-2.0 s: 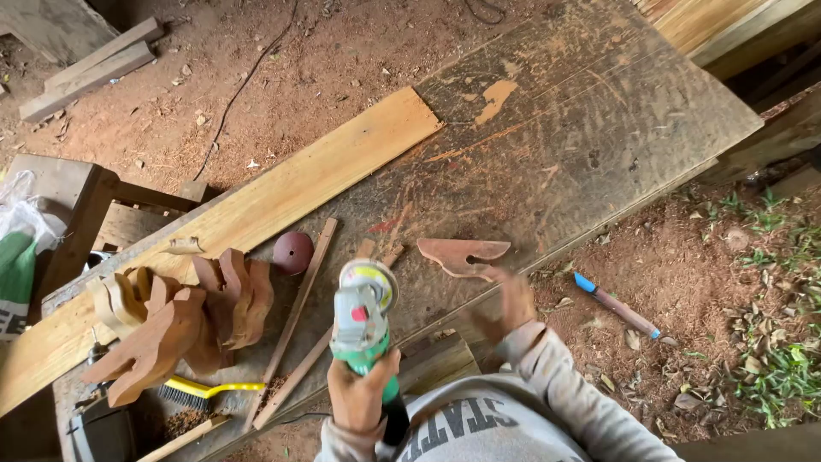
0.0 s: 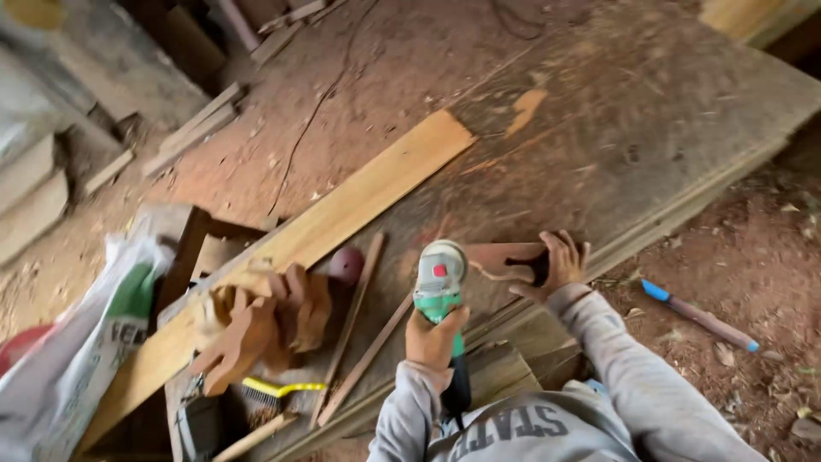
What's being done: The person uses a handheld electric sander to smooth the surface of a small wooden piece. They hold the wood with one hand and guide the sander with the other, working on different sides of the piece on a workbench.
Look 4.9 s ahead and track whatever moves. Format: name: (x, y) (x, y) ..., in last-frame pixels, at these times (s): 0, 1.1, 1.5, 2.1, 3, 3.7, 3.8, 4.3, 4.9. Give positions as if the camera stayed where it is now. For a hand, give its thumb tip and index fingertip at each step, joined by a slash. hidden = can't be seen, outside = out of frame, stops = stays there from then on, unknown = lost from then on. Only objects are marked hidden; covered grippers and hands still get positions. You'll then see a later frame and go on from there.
green electric sander: (439, 302) (475, 281) (455, 284) (497, 277) (478, 284) (446, 281) (445, 281) (479, 281) (482, 273)
left hand: (472, 307)/(453, 298) (506, 300)/(483, 297) (488, 296)/(465, 295) (526, 297)/(503, 290) (510, 299)/(484, 295) (478, 289)/(461, 291) (478, 287)/(462, 290) (512, 292)/(490, 295) (515, 284)/(489, 282)
right hand: (516, 288)/(542, 229) (505, 294)/(529, 245) stops

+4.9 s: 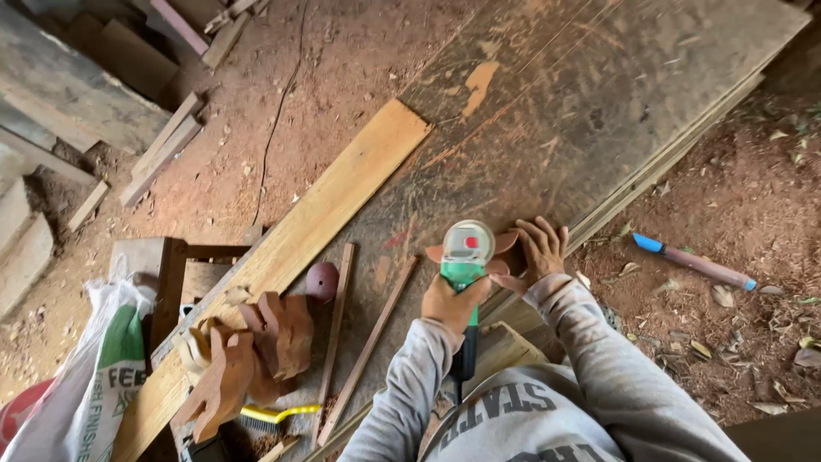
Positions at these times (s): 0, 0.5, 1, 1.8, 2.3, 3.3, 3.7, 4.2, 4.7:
green electric sander: (463, 273) (484, 267) (465, 271) (423, 278) (453, 288) (437, 285) (420, 284) (392, 315) (408, 330)
small carved reddish wooden piece: (490, 252) (465, 253) (488, 247) (479, 249) (489, 246) (483, 247) (483, 248) (477, 245) (478, 231)
left hand: (498, 282)/(473, 280) (515, 281)/(489, 278) (499, 279)/(470, 281) (457, 272)/(440, 282) (478, 300)/(459, 286) (476, 286)/(451, 293) (452, 274)/(434, 285) (422, 309)/(411, 318) (426, 333)/(422, 325)
right hand: (489, 279)/(509, 227) (493, 279)/(511, 227) (497, 279)/(509, 223) (495, 274)/(510, 224) (496, 276)/(508, 223) (498, 274)/(512, 223) (497, 274)/(511, 222) (497, 266)/(497, 229) (501, 223)/(509, 198)

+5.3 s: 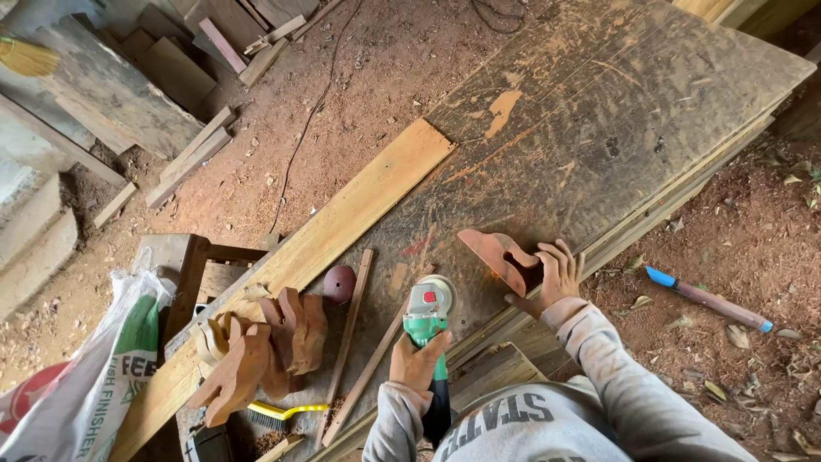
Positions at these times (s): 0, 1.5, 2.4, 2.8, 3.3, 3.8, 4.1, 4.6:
green electric sander: (426, 329) (484, 305) (469, 297) (439, 293) (446, 284) (477, 282) (490, 281) (488, 280)
small carved reddish wooden piece: (500, 257) (491, 263) (500, 267) (492, 265) (492, 266) (504, 272) (490, 270) (492, 269)
left hand: (446, 336)/(441, 328) (524, 319)/(492, 315) (506, 309)/(475, 309) (475, 296)/(454, 297) (474, 282)/(456, 290) (514, 291)/(493, 290) (526, 293)/(499, 290) (527, 294)/(499, 290)
right hand: (509, 300)/(537, 250) (514, 294)/(521, 250) stops

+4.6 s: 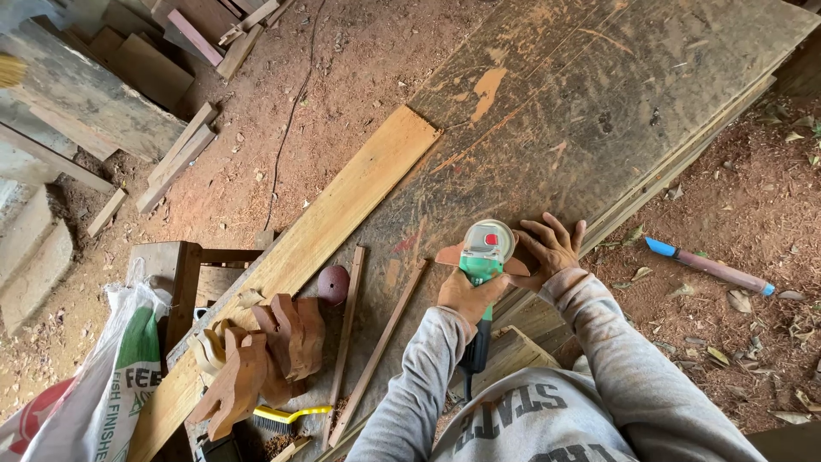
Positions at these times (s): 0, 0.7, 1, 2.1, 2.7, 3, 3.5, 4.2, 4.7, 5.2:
green electric sander: (481, 268) (445, 274) (431, 277) (424, 293) (464, 294) (479, 297) (495, 298) (464, 289) (439, 285) (408, 285)
left hand: (520, 280)/(493, 277) (482, 275)/(459, 281) (468, 274)/(446, 279) (456, 288)/(437, 298) (501, 301)/(476, 302) (514, 311)/(483, 309) (529, 307)/(497, 302) (498, 300)/(469, 299) (478, 289)/(451, 291) (440, 281)/(423, 295)
right hand: (507, 284)/(511, 231) (507, 280)/(510, 230) (506, 278)/(510, 227) (504, 272)/(510, 227) (506, 276)/(508, 227) (510, 275)/(510, 228) (513, 263)/(510, 229) (509, 275)/(511, 227) stops

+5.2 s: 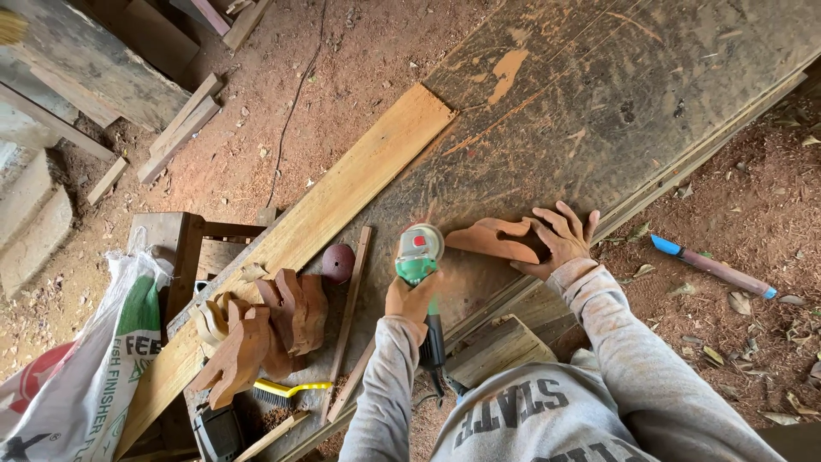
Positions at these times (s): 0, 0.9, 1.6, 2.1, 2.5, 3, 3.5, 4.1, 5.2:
green electric sander: (416, 269) (456, 256) (502, 257) (458, 251) (493, 256) (483, 255) (461, 254) (433, 264) (451, 277)
small carved reddish wooden piece: (491, 239) (502, 243) (494, 248) (504, 245) (495, 246) (510, 249) (505, 243) (498, 240) (500, 238)
left hand: (448, 268)/(429, 280) (492, 260)/(468, 269) (537, 271)/(510, 264) (497, 260)/(473, 263) (529, 267)/(502, 265) (521, 264)/(493, 262) (499, 257)/(473, 265) (463, 258)/(445, 271) (488, 276)/(461, 290)

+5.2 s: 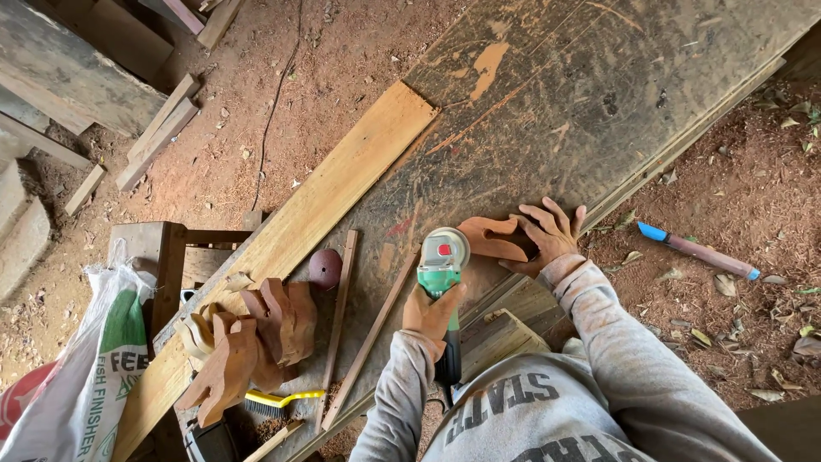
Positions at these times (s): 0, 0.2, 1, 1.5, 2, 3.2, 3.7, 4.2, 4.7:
green electric sander: (439, 280) (453, 282) (444, 298) (396, 333) (439, 311) (469, 285) (509, 287) (503, 276) (511, 274)
small carved reddish wooden piece: (486, 237) (490, 238) (489, 239) (477, 260) (503, 248) (527, 259) (554, 258) stops
left hand: (476, 278)/(450, 292) (485, 277)/(463, 294) (473, 303)/(457, 302) (413, 333)/(409, 329) (466, 313)/(452, 314) (506, 293)/(478, 295) (544, 307)/(510, 299) (541, 298)/(510, 288) (551, 295)/(514, 282)
right hand: (504, 264)/(509, 215) (503, 264)/(510, 215) (505, 270)/(513, 216) (504, 268)/(500, 224) (513, 262)/(516, 237) (532, 279)/(550, 245) (552, 267)/(568, 249) stops

